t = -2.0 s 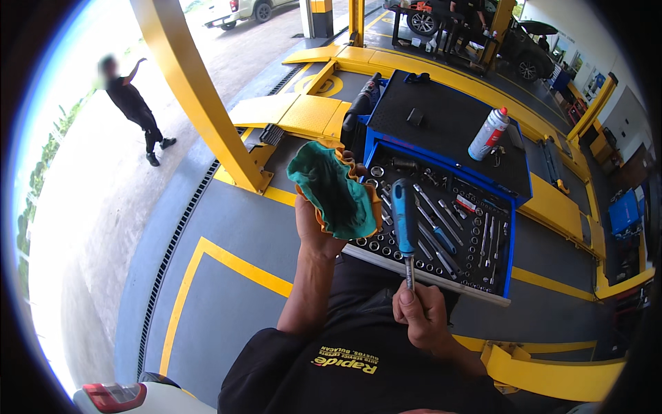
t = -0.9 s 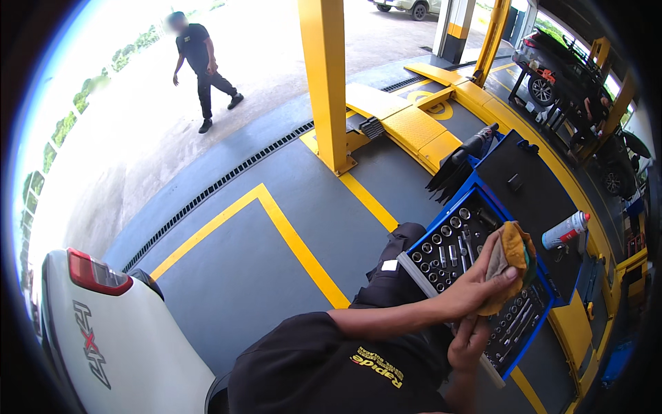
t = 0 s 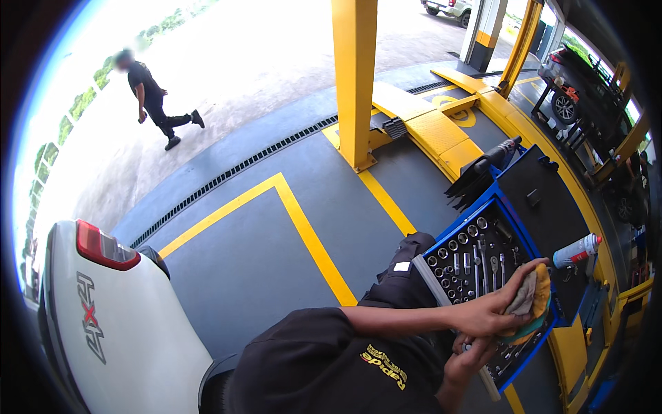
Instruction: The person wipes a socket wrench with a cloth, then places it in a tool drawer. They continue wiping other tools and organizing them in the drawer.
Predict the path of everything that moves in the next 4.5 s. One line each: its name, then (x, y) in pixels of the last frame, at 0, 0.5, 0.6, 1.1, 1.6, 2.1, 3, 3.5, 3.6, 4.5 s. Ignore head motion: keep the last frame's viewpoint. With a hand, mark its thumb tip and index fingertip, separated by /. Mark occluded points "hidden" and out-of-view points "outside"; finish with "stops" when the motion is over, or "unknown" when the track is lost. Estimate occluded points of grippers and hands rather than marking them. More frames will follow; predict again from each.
blue-handled ratchet wrench: (471, 344) (487, 302) (495, 289) (465, 306) (458, 278) (462, 282) (510, 259) (484, 260) (487, 259) (483, 294)
green and orange cloth: (530, 300) (499, 272) (485, 257) (492, 270) (467, 240) (481, 238) (494, 309) (480, 301) (490, 302) (509, 301)
left hand: (530, 307)/(537, 253) (503, 231)/(513, 259) (485, 217)/(507, 236) (499, 258)/(504, 240) (493, 237)/(494, 221) (496, 232)/(495, 218) (507, 268)/(509, 272) (477, 257)/(484, 255) (487, 257)/(497, 267) (481, 299)/(486, 297)
right hand: (488, 331)/(473, 339) (471, 326)/(453, 346) (482, 323)/(459, 344) (459, 310)/(439, 321) (454, 305)/(431, 312) (462, 306)/(442, 311) (473, 328)/(460, 323) (482, 320)/(492, 301) (491, 311)/(495, 299) (510, 305)/(513, 305)

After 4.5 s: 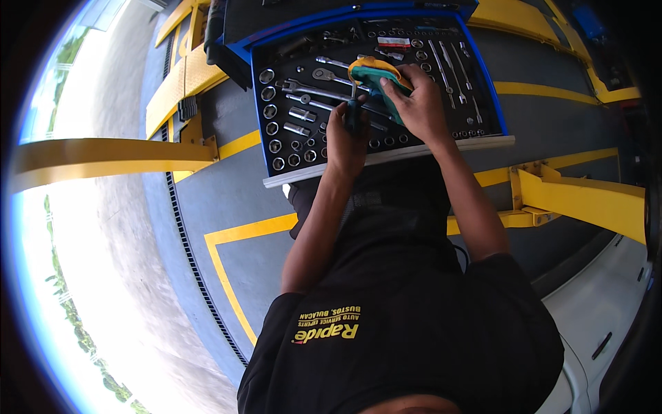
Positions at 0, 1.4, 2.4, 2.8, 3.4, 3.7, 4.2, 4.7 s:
blue-handled ratchet wrench: (354, 103) (355, 96) (353, 109) (353, 107) (357, 96) (356, 111) (350, 43) (278, 94)
green and orange cloth: (379, 77) (341, 112) (345, 91) (349, 93) (334, 125) (359, 90) (358, 90) (306, 109)
left hand: (357, 111)/(362, 99) (340, 112)/(351, 95) (328, 119)/(351, 99) (333, 119)/(350, 101) (334, 117)/(353, 102) (345, 109)/(356, 97) (337, 98)/(338, 79) (303, 102)/(308, 89)
right hand: (383, 79)/(390, 72) (350, 120)/(352, 106) (353, 110)/(354, 89) (352, 109)/(359, 102) (349, 128)/(342, 104) (351, 89)/(355, 79) (356, 88)/(363, 69) (336, 64)/(337, 46)

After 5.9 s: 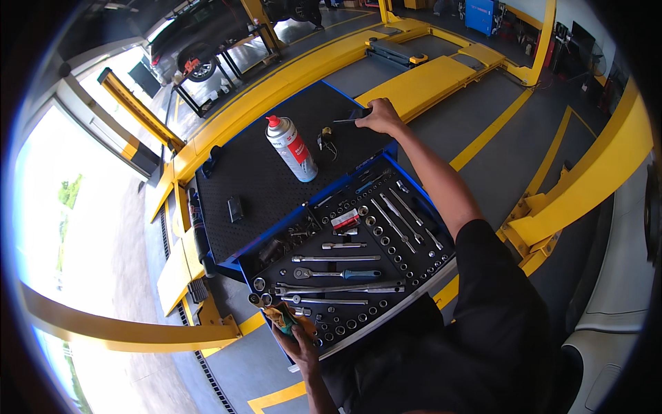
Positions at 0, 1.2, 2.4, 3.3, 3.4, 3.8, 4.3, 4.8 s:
blue-handled ratchet wrench: (265, 307) (270, 304) (299, 287) (270, 304) (269, 306) (288, 297) (282, 293) (276, 291)
green and orange cloth: (290, 321) (292, 317) (308, 304) (294, 317) (293, 317) (306, 315) (300, 312) (300, 306)
black smartphone: (352, 117) (365, 228) (403, 228) (400, 243) stops
left hand: (293, 325)/(275, 312) (296, 320)/(283, 310) (320, 313)/(296, 305) (293, 320)/(282, 308) (291, 319)/(281, 308) (294, 315)/(296, 304) (294, 314)/(290, 301) (303, 312)/(288, 298)
right hand: (356, 124)/(368, 106) (364, 206)/(377, 192) (400, 236)/(417, 210) (425, 228)/(418, 227) (424, 228)/(419, 228) (422, 229)/(417, 228) (419, 233)/(415, 232) (411, 234)/(405, 219)

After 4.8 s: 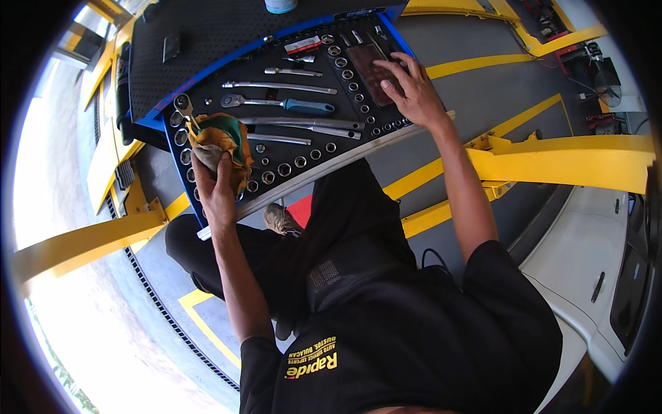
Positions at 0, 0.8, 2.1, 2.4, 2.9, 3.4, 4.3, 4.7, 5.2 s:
blue-handled ratchet wrench: (193, 124) (219, 123) (202, 122) (212, 126) (206, 118) (200, 128) (190, 124) (204, 129) (194, 122)
green and orange cloth: (220, 148) (234, 154) (224, 148) (230, 156) (228, 144) (222, 155) (212, 145) (221, 159) (216, 145)
left hand: (223, 155)/(208, 138) (221, 155)/(220, 139) (226, 155)/(209, 138) (218, 153)/(224, 146) (233, 158)/(216, 138) (212, 153)/(220, 146) (219, 152)/(211, 139) (200, 158)/(215, 149) (221, 155)/(210, 139)
right hand: (383, 82)/(380, 63) (382, 82)/(382, 66) (397, 74)/(390, 66) (394, 74)/(389, 61) (396, 78)/(387, 62) (392, 79)/(382, 62) (390, 78)/(383, 71) (381, 84)/(376, 72) (384, 82)/(380, 68)

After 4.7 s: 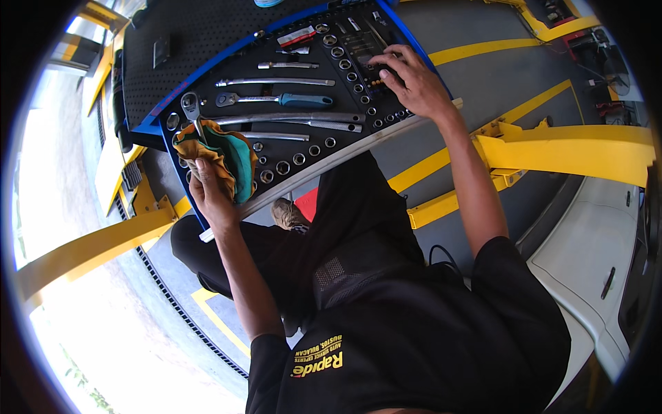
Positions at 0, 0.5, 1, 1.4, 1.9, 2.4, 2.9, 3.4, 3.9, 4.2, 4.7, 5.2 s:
blue-handled ratchet wrench: (200, 130) (189, 124) (216, 118) (205, 138) (190, 137) (188, 140) (193, 136) (202, 136) (210, 133) (211, 134) stops
green and orange cloth: (218, 159) (213, 145) (233, 147) (222, 162) (209, 158) (210, 161) (216, 162) (220, 161) (226, 160) stops
left hand: (197, 161)/(212, 149) (218, 156)/(207, 139) (225, 153)/(222, 142) (195, 165)/(208, 154) (214, 160)/(205, 148) (203, 159)/(208, 150) (208, 160)/(211, 154) (213, 158)/(217, 151) (222, 156)/(222, 152) (219, 160)/(221, 152) (201, 162)/(217, 154) (210, 161)/(219, 151)
right hand: (383, 72)/(377, 60) (385, 71)/(381, 55) (386, 73)/(383, 54) (384, 75)/(383, 54) (382, 75)/(382, 54) (380, 78)/(379, 56) (379, 80)/(379, 60) (377, 81)/(378, 58) (377, 84)/(376, 62) (379, 79)/(382, 57) (381, 77)/(385, 55) (397, 66)/(389, 54)

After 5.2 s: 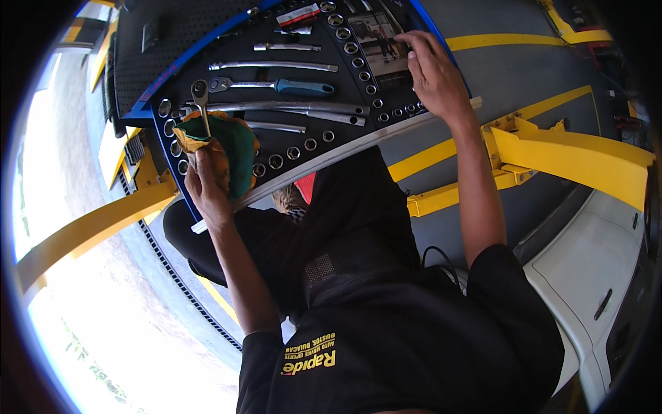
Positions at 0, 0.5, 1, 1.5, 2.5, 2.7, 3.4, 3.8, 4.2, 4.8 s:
left hand: (199, 153)/(211, 140) (205, 150)/(214, 139) (205, 149)/(215, 139) (206, 148)/(215, 139) (207, 149)/(214, 140) stops

